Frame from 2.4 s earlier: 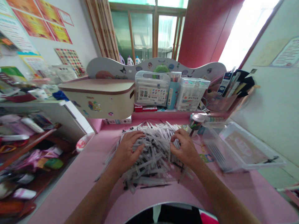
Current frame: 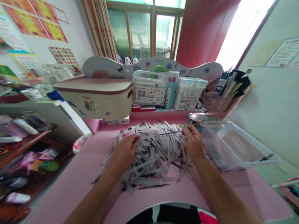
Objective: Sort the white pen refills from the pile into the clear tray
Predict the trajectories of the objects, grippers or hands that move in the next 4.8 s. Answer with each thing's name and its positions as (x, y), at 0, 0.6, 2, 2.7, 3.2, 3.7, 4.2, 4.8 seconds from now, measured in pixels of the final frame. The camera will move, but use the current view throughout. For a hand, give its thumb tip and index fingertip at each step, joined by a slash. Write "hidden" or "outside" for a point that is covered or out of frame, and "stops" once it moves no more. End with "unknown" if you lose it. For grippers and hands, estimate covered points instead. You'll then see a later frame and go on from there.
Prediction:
thin black ink refill: (170, 133) (157, 137) (154, 135) (154, 136) hidden hidden hidden hidden
left hand: (138, 141)/(140, 139) (142, 143)/(145, 141) (142, 143)/(145, 140) (141, 144)/(145, 141) (142, 145)/(146, 142) stops
right hand: (184, 128)/(184, 131) (172, 133)/(171, 135) (162, 133)/(160, 131) (161, 137)/(158, 135) (161, 136)/(162, 141) (160, 138)/(161, 140) (161, 136)/(163, 143) (161, 136)/(162, 143)

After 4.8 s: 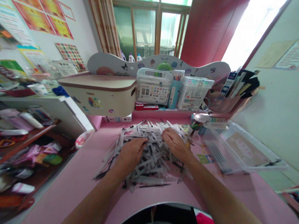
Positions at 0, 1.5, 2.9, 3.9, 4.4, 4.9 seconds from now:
translucent white pen barrel: hidden (133, 136) (136, 138) (138, 143) (208, 134) (265, 129)
left hand: (144, 145)/(149, 142) (139, 134)/(138, 134) (143, 138)/(143, 138) (149, 145)/(149, 139) (144, 141)/(145, 137) (142, 140)/(143, 136)
right hand: (163, 135)/(164, 142) (164, 138)/(165, 137) (154, 144)/(155, 144) (154, 150)/(152, 152) (217, 148)/(210, 138) (249, 133)/(242, 127)

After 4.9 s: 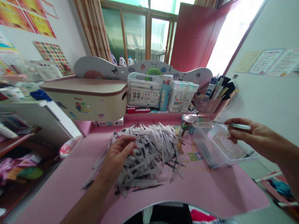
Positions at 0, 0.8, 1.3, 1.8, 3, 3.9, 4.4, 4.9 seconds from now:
left hand: (134, 143)/(135, 140) (131, 142)/(132, 140) (113, 134)/(113, 131) (110, 135)/(113, 135) (105, 140)/(108, 139) (119, 153)/(122, 152) (114, 163)/(110, 161) (106, 170)/(105, 165)
right hand: (227, 130)/(223, 126) (209, 144)/(209, 145) (210, 145)/(208, 144) (214, 126)/(213, 122) (190, 162)/(184, 155) (157, 141)/(156, 140) (158, 145)/(156, 143) (158, 145)/(156, 144)

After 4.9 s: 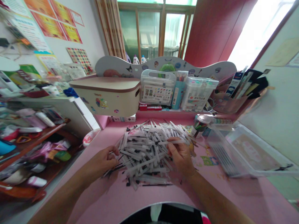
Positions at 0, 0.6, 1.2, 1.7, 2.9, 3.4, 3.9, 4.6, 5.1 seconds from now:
thin black ink refill: (112, 169) (149, 152) (149, 151) (155, 145) hidden hidden hidden hidden hidden
left hand: (119, 162)/(118, 157) (145, 159)/(149, 151) (146, 156)/(150, 151) (153, 142)/(156, 144) (127, 129)/(129, 128) (125, 129)/(127, 130) (134, 136)/(133, 136) (157, 145)/(158, 144) (157, 144)/(158, 146)
right hand: (169, 144)/(167, 142) (173, 137)/(171, 138) (175, 135)/(173, 137) (171, 138)/(170, 138) (174, 137)/(171, 138) (174, 138)/(170, 138) (172, 139)/(170, 138) (172, 137)/(172, 137) (172, 138)/(172, 137)

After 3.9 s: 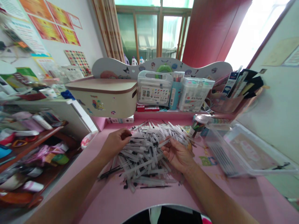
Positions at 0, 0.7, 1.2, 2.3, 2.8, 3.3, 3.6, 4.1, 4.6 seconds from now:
left hand: (131, 138)/(130, 137) (154, 145)/(155, 145) (155, 144)/(156, 147) (156, 151)/(154, 141) (155, 151)/(153, 143) (153, 148)/(152, 144) (151, 148)/(152, 147) (152, 149)/(153, 149) (153, 149)/(154, 144)

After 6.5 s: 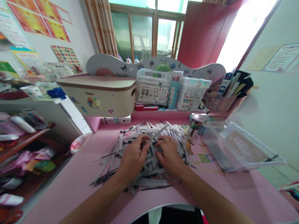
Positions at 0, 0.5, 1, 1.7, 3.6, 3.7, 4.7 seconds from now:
translucent white pen barrel: (158, 133) (164, 137) (162, 139) (163, 144) hidden hidden hidden
left hand: (149, 143)/(150, 140) (150, 145)/(154, 142) (150, 145)/(153, 142) (153, 148)/(156, 147) (150, 148)/(152, 137) (150, 147)/(151, 137) (144, 161)/(143, 161)
right hand: (158, 151)/(155, 148) (177, 130)/(177, 127) (171, 136)/(172, 134) (171, 135)/(166, 142) (226, 136)/(222, 132) (230, 136)/(223, 131) (166, 148)/(163, 150)

